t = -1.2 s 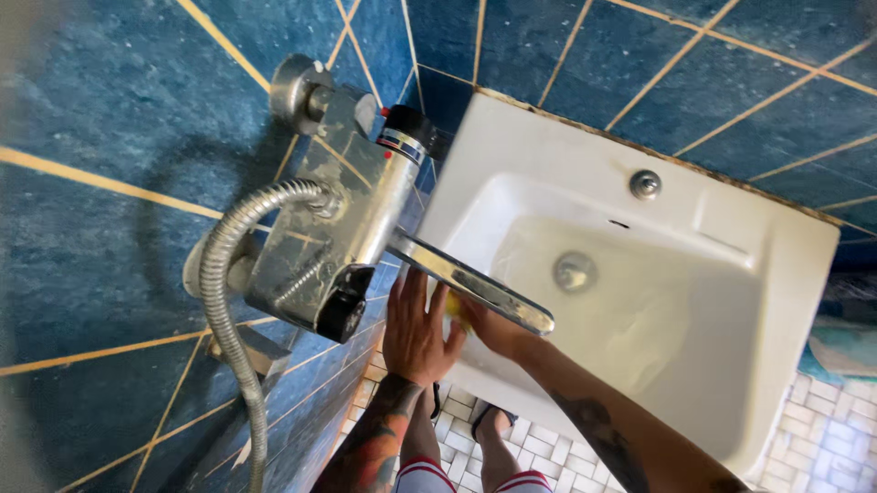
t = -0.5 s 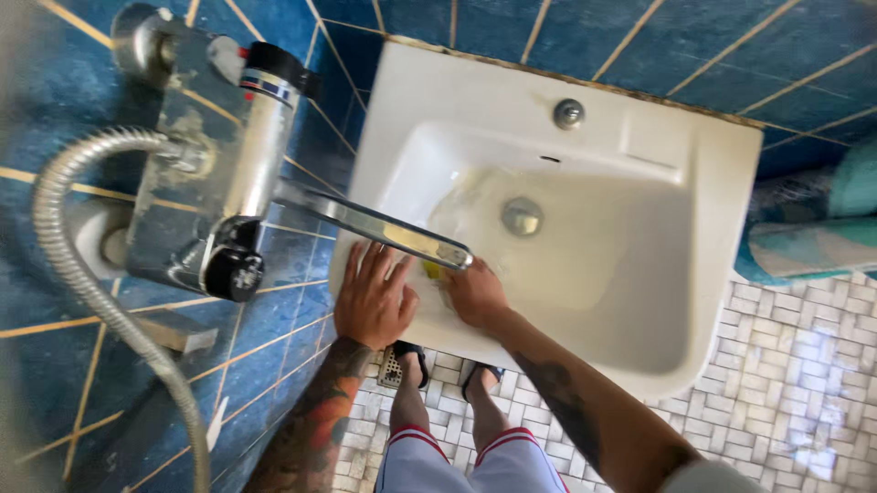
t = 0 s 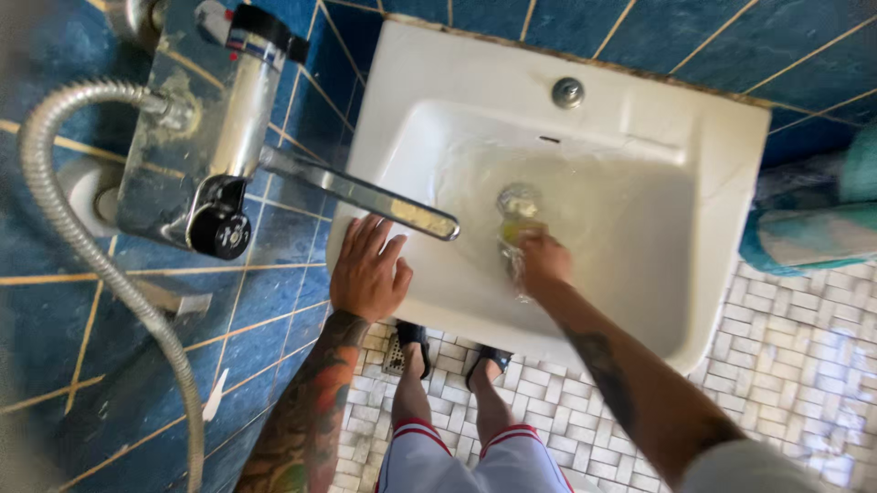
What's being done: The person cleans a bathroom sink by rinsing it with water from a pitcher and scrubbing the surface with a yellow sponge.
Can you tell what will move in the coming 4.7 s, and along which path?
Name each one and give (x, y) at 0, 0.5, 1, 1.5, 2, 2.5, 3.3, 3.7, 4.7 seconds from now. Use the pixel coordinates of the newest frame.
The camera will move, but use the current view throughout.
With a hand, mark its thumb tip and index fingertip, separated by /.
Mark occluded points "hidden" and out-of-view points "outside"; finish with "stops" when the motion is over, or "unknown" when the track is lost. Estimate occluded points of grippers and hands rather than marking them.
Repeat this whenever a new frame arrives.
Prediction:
yellow sponge: (521, 230) (514, 308) (452, 299) (608, 333) (566, 284) (365, 244) (371, 171) (406, 68) (487, 193)
left hand: (401, 259)/(400, 237) (404, 267)/(397, 248) (419, 295)/(414, 286) (415, 293)/(416, 292) (405, 279)/(403, 271) (354, 253)/(320, 222) (370, 246)/(345, 212) (375, 242)/(353, 202) (410, 266)/(416, 223)
right hand: (523, 254)/(524, 245) (521, 326)/(521, 317) (465, 318)/(475, 323) (599, 366)/(598, 339) (569, 287)/(571, 282) (367, 253)/(377, 237) (374, 199)/(368, 170) (417, 86)/(404, 64) (482, 205)/(488, 196)

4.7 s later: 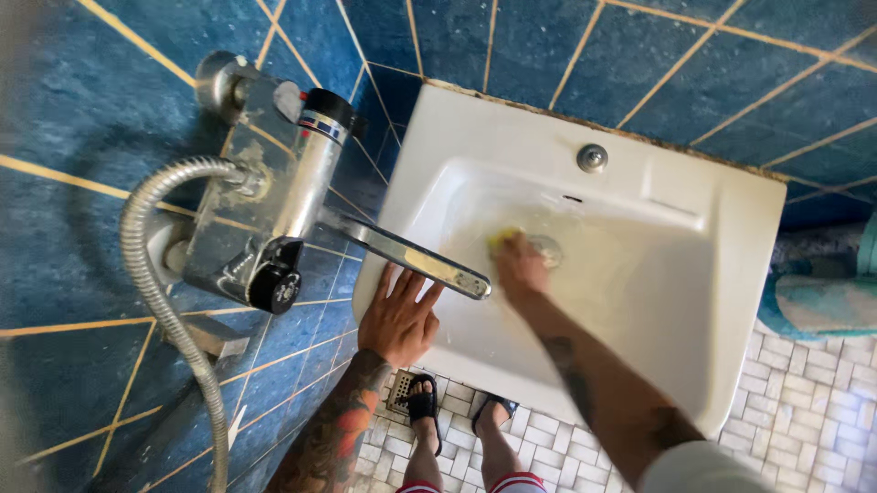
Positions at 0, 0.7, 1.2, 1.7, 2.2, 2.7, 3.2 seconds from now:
yellow sponge: (504, 242) (585, 252) (482, 244) (586, 291) (636, 406) (774, 313) (597, 332)
left hand: (432, 314)/(441, 272) (432, 311)/(440, 277) (436, 313)/(443, 281) (438, 318)/(442, 287) (520, 343)/(500, 313) (614, 384)/(608, 350) (500, 327)/(490, 286)
right hand: (499, 254)/(505, 246) (591, 268)/(593, 253) (489, 258)/(491, 239) (577, 311)/(579, 307) (633, 420)/(621, 401) (770, 319)/(785, 308) (602, 344)/(600, 327)

